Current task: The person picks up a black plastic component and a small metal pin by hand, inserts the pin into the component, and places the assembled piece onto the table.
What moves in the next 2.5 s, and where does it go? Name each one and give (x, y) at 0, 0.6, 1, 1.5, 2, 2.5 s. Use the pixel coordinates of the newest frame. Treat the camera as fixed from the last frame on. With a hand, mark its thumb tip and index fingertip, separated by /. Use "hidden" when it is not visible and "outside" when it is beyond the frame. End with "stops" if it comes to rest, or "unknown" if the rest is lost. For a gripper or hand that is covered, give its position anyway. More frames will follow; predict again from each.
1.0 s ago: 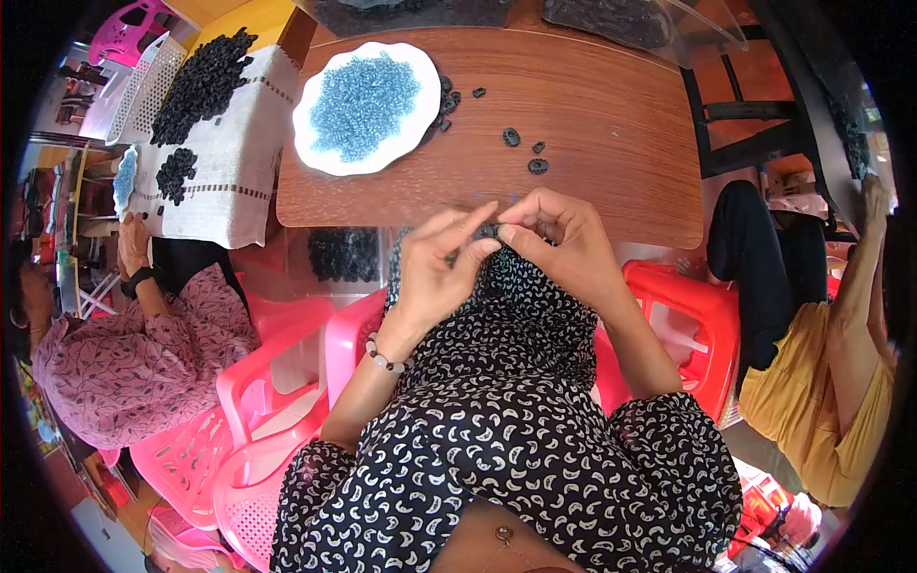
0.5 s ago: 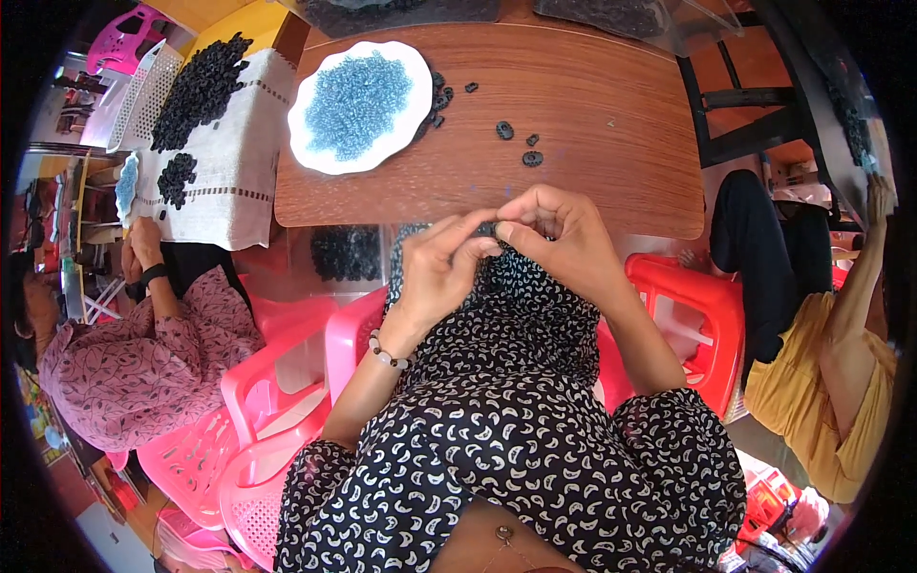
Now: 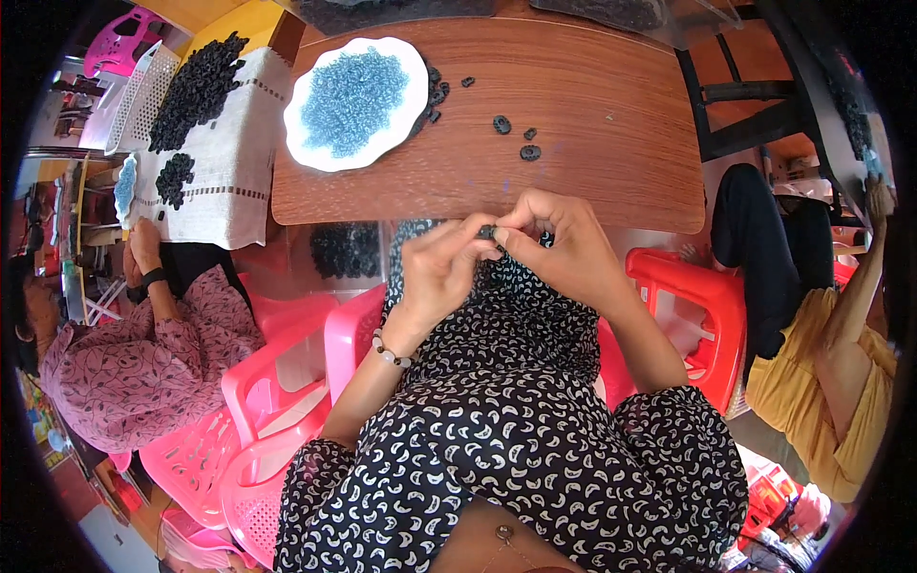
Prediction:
black oval plastic component: (487, 232) (494, 235) (506, 242) (510, 235) (504, 237) (496, 223)
left hand: (481, 236)/(497, 217) (486, 240)/(497, 217) (512, 251)/(511, 222) (506, 249)/(509, 219) (498, 241)/(506, 217) (497, 242)/(492, 208)
right hand: (501, 233)/(507, 236) (503, 237)/(511, 238) (520, 243)/(513, 215) (536, 223)/(474, 234) (525, 226)/(475, 237) (528, 187)/(477, 216)

